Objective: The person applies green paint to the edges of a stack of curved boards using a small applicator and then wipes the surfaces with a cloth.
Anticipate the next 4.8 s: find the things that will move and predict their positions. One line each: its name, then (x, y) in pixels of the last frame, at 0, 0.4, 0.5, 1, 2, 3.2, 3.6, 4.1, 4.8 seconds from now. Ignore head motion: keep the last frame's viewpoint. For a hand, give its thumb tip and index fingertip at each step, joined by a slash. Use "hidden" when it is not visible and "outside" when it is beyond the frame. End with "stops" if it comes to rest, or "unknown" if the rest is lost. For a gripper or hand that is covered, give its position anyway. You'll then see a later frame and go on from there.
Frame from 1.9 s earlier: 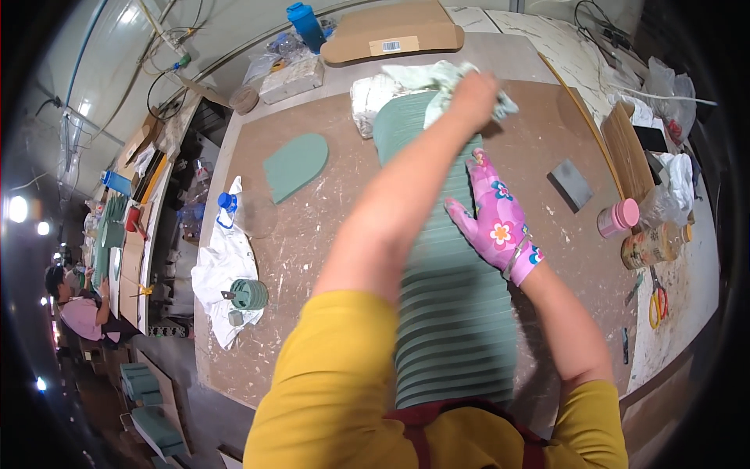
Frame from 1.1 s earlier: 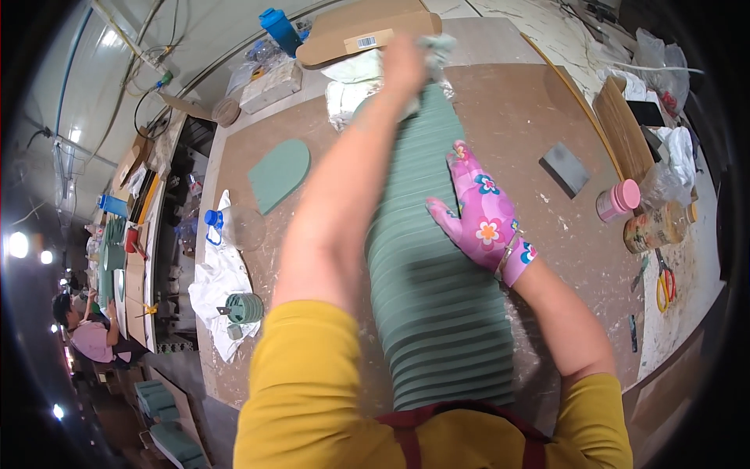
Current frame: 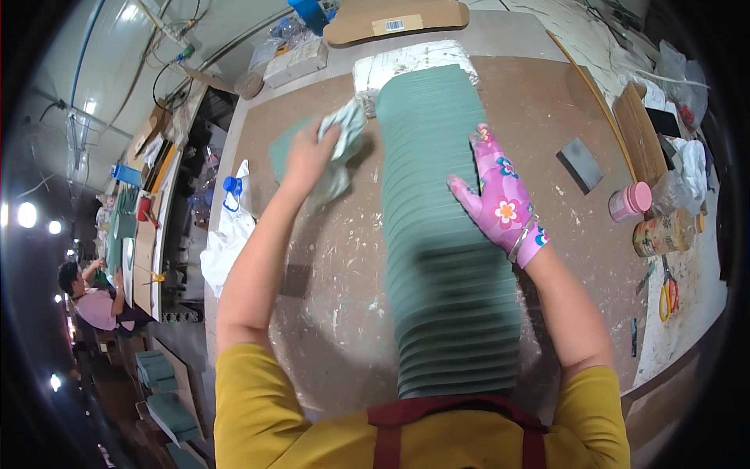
pale green wiping cloth: (337, 147) (367, 182) (385, 157) (318, 253) (582, 269) (594, 278) stops
small green-stained sponge applicator: (240, 304) (240, 304) (240, 304) (240, 304) (240, 304) (240, 304) (247, 289) (256, 333) (273, 335)
left hand: (344, 135)/(336, 124) (371, 191)/(374, 185) (386, 181)/(384, 167) (298, 264)/(317, 243) (438, 385)/(398, 336) (244, 324)/(242, 319) (255, 295)/(250, 283) (262, 342)/(252, 322) (278, 344)/(274, 325)
right hand: (453, 180)/(476, 136) (455, 182)/(478, 140) (454, 180)/(477, 137) (463, 220)/(483, 153) (578, 291)/(595, 241) (275, 333)/(278, 324) (292, 360)/(294, 349) (274, 349)/(273, 318) (283, 349)/(281, 320)

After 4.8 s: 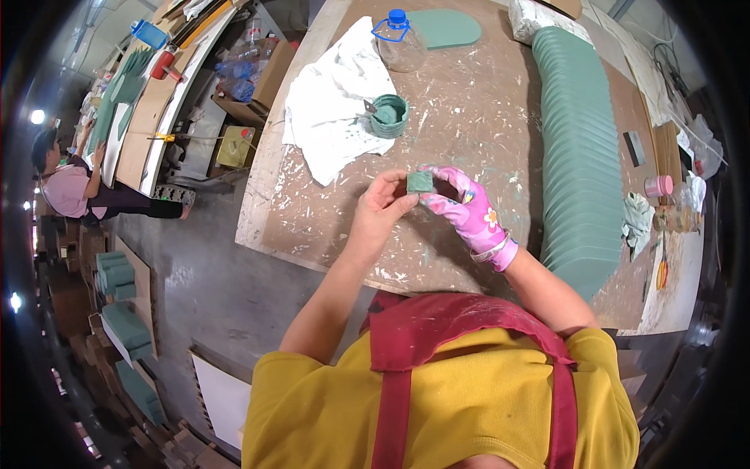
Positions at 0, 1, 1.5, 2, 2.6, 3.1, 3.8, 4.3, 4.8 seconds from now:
small green-stained sponge applicator: (420, 182) (419, 195) (429, 172) (436, 137) (435, 107) (390, 97) (414, 93) (411, 102) (406, 109)
left hand: (413, 198)/(409, 175) (414, 211)/(410, 189) (396, 184)/(394, 158) (374, 109)/(368, 104) (361, 93)/(358, 97) (345, 93)/(349, 100) (349, 123)/(353, 124) (375, 135)/(378, 135) (369, 136)/(370, 139)
right hand: (426, 202)/(424, 170) (428, 211)/(422, 182) (440, 185)/(432, 156) (441, 146)/(434, 126) (432, 119)/(431, 99) (399, 107)/(395, 93) (422, 88)/(414, 87) (418, 97)/(410, 98) (414, 101)/(408, 103)

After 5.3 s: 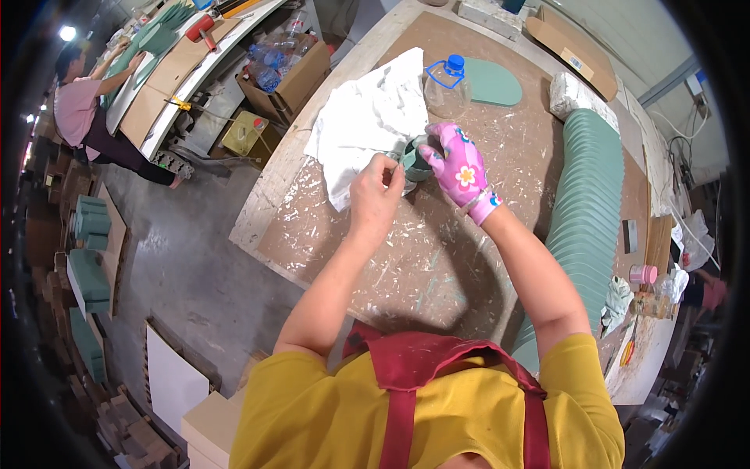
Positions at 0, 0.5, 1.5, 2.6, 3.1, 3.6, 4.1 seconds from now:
small green-stained sponge applicator: (431, 142) (431, 148) hidden (606, 266) hidden hidden hidden
left hand: (399, 170)/(392, 172) (411, 162)/(404, 160) (396, 160)/(394, 155) (518, 340)/(508, 287) (516, 339)/(510, 288) (520, 337)/(514, 287) (518, 333)/(507, 290)
right hand: (425, 150)/(430, 133) (433, 148)/(437, 136) (414, 137)/(421, 123) (599, 271)/(602, 266) (567, 299)/(574, 285) (600, 300)/(607, 293) (565, 328)/(576, 312)

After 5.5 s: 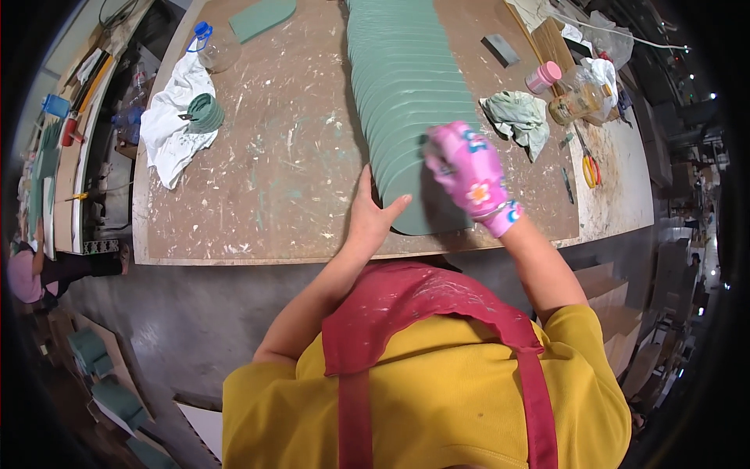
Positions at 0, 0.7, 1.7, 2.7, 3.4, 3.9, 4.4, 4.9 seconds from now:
small green-stained sponge applicator: (429, 145) hidden hidden hidden hidden (472, 124) (476, 120) (484, 117)
left hand: (406, 198)/(373, 163) (404, 216)/(385, 193) (409, 210)/(391, 202) (405, 212)/(388, 203) stops
right hand: (445, 154)/(446, 130) (388, 217)/(371, 206) (459, 168)/(445, 140) (400, 169)/(392, 158) (397, 146)/(383, 131) (482, 128)/(484, 110) (485, 134)/(482, 111) (483, 122)/(483, 104)

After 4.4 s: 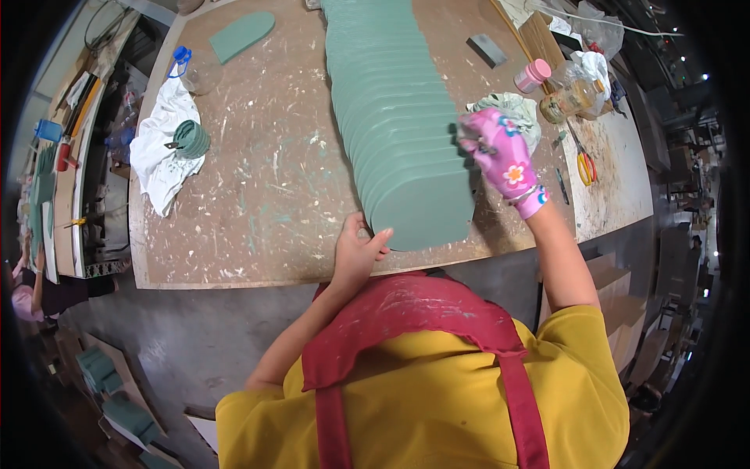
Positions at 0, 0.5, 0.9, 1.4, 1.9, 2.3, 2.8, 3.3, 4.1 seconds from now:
small green-stained sponge applicator: (462, 129) (470, 126) (464, 141) hidden hidden hidden hidden (462, 96) (411, 119)
left hand: (388, 230)/(372, 217) (390, 230)/(372, 217) (390, 228)/(372, 216) (397, 227)/(372, 208) stops
right hand: (472, 142)/(467, 119) (469, 131)/(467, 112) (475, 142)/(478, 122) (357, 185)/(349, 180) (379, 133)/(371, 126) (450, 114)/(454, 99) (354, 169)/(333, 156) (459, 97)/(464, 86) (423, 122)/(420, 105)

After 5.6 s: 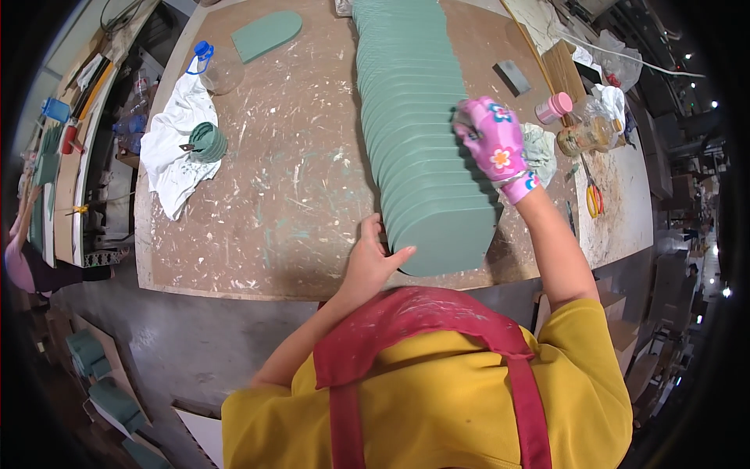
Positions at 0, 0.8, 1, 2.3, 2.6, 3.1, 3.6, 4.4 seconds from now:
small green-stained sponge applicator: (459, 121) (475, 157) (494, 145) hidden hidden hidden hidden (477, 93)
left hand: (411, 248)/(380, 217) (410, 249)/(379, 217) (410, 248)/(377, 217) (411, 249)/(380, 216) (407, 249)/(378, 214) (412, 252)/(375, 214) (381, 184)/(356, 159) (394, 164)/(371, 148)
right hand: (467, 130)/(464, 109) (482, 160)/(487, 141) (487, 156)/(490, 134) (437, 183)/(427, 150) (429, 183)/(415, 152) (408, 141)/(394, 132) (395, 127)/(383, 112) (472, 95)/(479, 81)

